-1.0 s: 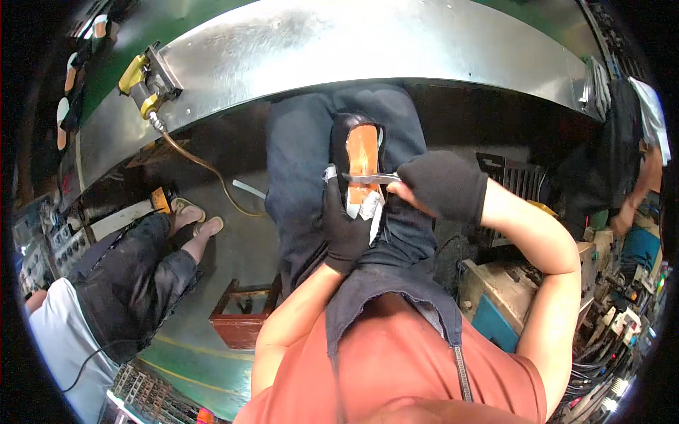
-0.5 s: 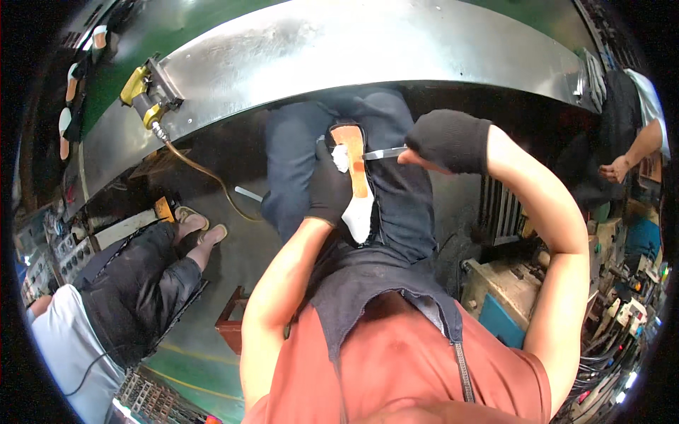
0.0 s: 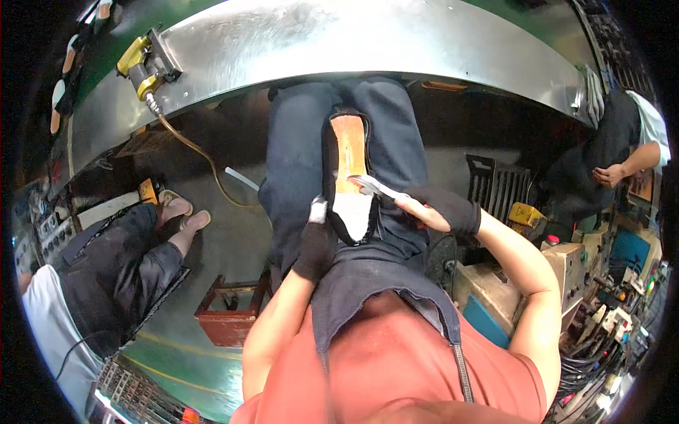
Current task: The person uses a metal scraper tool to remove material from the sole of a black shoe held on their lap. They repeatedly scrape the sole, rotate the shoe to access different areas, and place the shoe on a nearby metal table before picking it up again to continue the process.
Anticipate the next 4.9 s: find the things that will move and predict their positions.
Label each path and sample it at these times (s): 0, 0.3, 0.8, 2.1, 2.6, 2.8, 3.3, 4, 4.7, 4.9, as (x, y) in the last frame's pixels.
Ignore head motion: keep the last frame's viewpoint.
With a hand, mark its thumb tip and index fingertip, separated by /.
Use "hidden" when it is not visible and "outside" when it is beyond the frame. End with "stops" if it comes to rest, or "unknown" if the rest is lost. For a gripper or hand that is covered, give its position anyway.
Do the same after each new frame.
black shoe with tan and white sole: (349, 176) (348, 168) (354, 168) (364, 142) (350, 135) (351, 145) (373, 141) (368, 133) (363, 143) (373, 142)
metal pliers-like scraper tool: (384, 192) (371, 203) (332, 284) (387, 176) (381, 197) (370, 193) (391, 157) (409, 157) (400, 177) (407, 181)
left hand: (339, 214)/(338, 200) (345, 200)/(348, 195) (360, 205)/(347, 190) (363, 190)/(334, 155) (351, 169)/(325, 135) (318, 145)/(331, 136) (335, 125)/(362, 124) (358, 139)/(336, 120) (353, 146)/(340, 128) (355, 128)/(348, 124)
right hand: (397, 204)/(406, 215) (380, 220)/(390, 218) (363, 283)/(372, 261) (394, 190)/(408, 178) (397, 205)/(403, 199) (385, 204)/(392, 199) (406, 176)/(415, 166) (429, 171)/(442, 165) (414, 190)/(420, 190) (419, 202)/(422, 203)

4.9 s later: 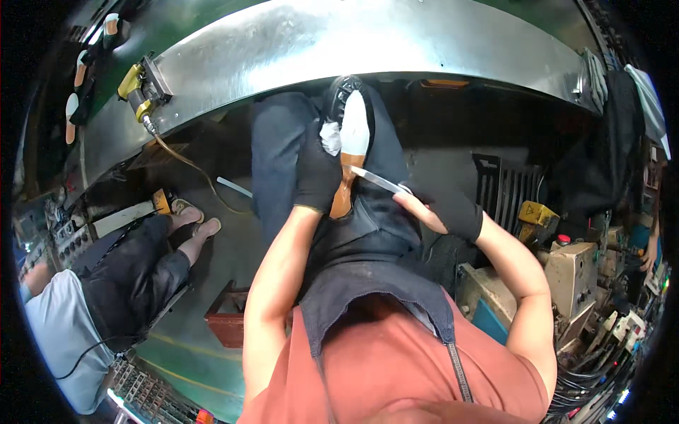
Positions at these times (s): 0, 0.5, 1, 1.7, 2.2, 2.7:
black shoe with tan and white sole: (348, 146) (341, 148) (312, 173) outside outside outside
metal pliers-like scraper tool: (384, 183) (394, 185) (401, 192) (383, 165) (369, 155) (381, 165)
left hand: (335, 134)/(330, 129) (358, 167)/(326, 121) (308, 186)/(342, 177) outside (275, 22)/(293, 2) (285, 210)/(319, 203)
right hand: (395, 205)/(403, 206) (399, 197)/(390, 214) (409, 196)/(389, 220) (389, 158)/(377, 189) (372, 146)/(364, 173) (384, 153)/(374, 178)

